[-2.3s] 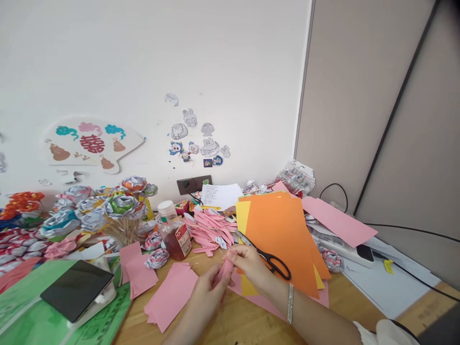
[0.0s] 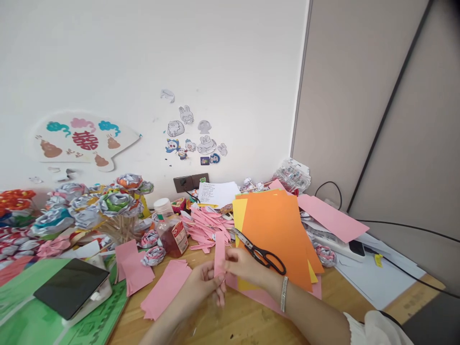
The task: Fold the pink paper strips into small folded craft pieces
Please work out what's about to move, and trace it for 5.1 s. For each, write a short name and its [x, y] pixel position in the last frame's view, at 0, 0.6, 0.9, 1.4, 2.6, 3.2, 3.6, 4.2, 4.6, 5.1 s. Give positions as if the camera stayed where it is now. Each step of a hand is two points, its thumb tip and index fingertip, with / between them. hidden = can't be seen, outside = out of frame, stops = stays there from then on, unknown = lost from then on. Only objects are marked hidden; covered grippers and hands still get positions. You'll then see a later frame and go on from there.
pink paper strip: [220, 263] [222, 266] [224, 269] [226, 267] [220, 277] [222, 279] [221, 284] [217, 285] [216, 289] [212, 287]
left hand: [231, 274]/[226, 277] [234, 286]/[229, 289] [235, 294]/[230, 295] [231, 285]/[223, 292] [224, 260]/[227, 266] [218, 266]/[224, 262] [220, 262]/[222, 266] [219, 260]/[222, 267] [219, 262]/[216, 274] [218, 259]/[213, 274]
right hand: [220, 261]/[222, 264] [218, 264]/[232, 279] [225, 249]/[233, 269] [232, 241]/[240, 257] [221, 253]/[217, 256] [224, 254]/[229, 266] [223, 258]/[222, 268] [222, 252]/[224, 263] [219, 260]/[220, 265] [220, 257]/[218, 264]

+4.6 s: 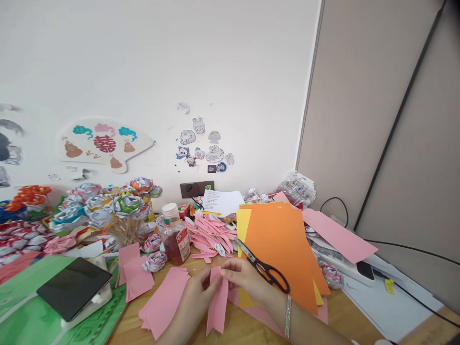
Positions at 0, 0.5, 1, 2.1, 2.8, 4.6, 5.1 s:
pink paper strip: [218, 301] [214, 299] [215, 297] [217, 302] [221, 304] [214, 301] [230, 303]
left hand: [222, 272]/[219, 285] [222, 269]/[215, 284] [222, 268]/[223, 275] [224, 273]/[224, 285] [227, 276]/[229, 283] [221, 271]/[216, 285] [225, 270]/[223, 279]
right hand: [222, 270]/[223, 275] [224, 267]/[222, 274] [226, 262]/[221, 275] [223, 273]/[221, 276] [221, 274]/[224, 273] [226, 278]/[236, 283] [230, 274]/[238, 279]

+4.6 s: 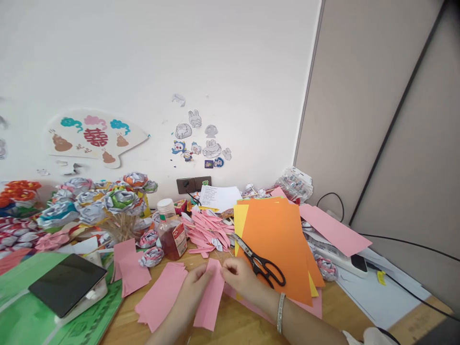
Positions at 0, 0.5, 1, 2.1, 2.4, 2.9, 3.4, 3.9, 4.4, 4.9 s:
pink paper strip: [211, 295] [226, 297] [228, 296] [229, 310] [230, 310] [234, 299] [225, 278] [220, 277] [217, 282] [212, 280]
left hand: [217, 266]/[213, 279] [221, 264]/[220, 274] [222, 267]/[226, 271] [224, 274]/[217, 287] [225, 278]/[217, 287] [227, 280]/[214, 288] [217, 262]/[211, 274] [219, 276]/[214, 283] [220, 268]/[223, 269] [218, 264]/[215, 275]
right hand: [223, 272]/[232, 277] [226, 268]/[235, 273] [227, 268]/[234, 273] [226, 280]/[232, 281] [224, 279]/[231, 282] [225, 272]/[234, 276] [224, 263]/[227, 268] [225, 261]/[227, 262] [224, 259]/[217, 265] [219, 266]/[214, 267]

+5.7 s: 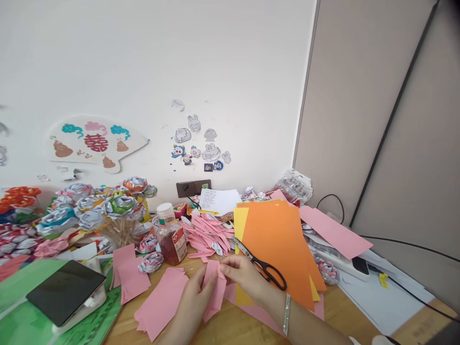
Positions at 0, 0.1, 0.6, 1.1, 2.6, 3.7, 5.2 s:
pink paper strip: [214, 289] [214, 291] [216, 287] [217, 299] [214, 255] [213, 259] [216, 262]
left hand: [219, 269]/[220, 279] [219, 270]/[219, 281] [220, 272]/[222, 277] [219, 276]/[221, 282] [211, 265]/[206, 267] [217, 268]/[211, 278] [224, 274]/[218, 281]
right hand: [219, 269]/[221, 276] [220, 268]/[222, 278] [220, 268]/[223, 277] [219, 269]/[223, 277] [219, 280]/[208, 274] [220, 281]/[216, 277] [220, 275]/[219, 278]

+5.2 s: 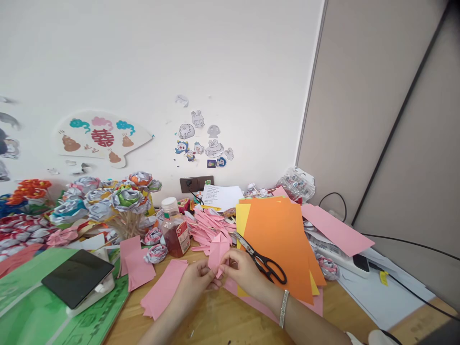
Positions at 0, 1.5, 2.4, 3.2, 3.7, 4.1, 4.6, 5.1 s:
pink paper strip: [218, 255] [221, 256] [226, 263] [220, 260] [221, 267] [222, 272] stops
left hand: [226, 266]/[220, 273] [221, 260]/[221, 281] [215, 266]/[211, 281] [212, 255]/[216, 252] [217, 259]/[216, 262] [220, 263]/[218, 272] [223, 265]/[220, 277] [221, 264]/[214, 274]
right hand: [222, 267]/[221, 270] [223, 267]/[222, 262] [238, 244]/[236, 239] [231, 250]/[228, 250] [231, 258]/[224, 257] [226, 264]/[225, 267] stops

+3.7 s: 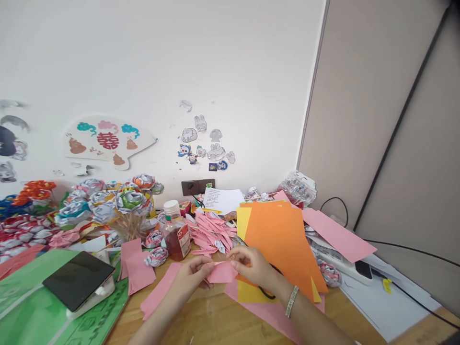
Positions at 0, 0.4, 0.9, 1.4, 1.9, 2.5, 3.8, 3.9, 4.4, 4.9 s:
left hand: [218, 263]/[216, 266] [221, 267]/[218, 276] [224, 269]/[221, 281] [222, 268]/[214, 278] [221, 271]/[216, 283] [221, 270]/[218, 283] [217, 266]/[207, 279] [216, 266]/[207, 278] [215, 266]/[203, 278] [218, 268]/[213, 275]
right hand: [232, 262]/[225, 261] [227, 268]/[226, 272] [228, 270]/[228, 273] [229, 267]/[228, 270] [223, 273]/[222, 273] [227, 269]/[228, 277] [233, 265]/[231, 273] [232, 264]/[231, 272] [232, 264]/[232, 269] [228, 260]/[230, 267]

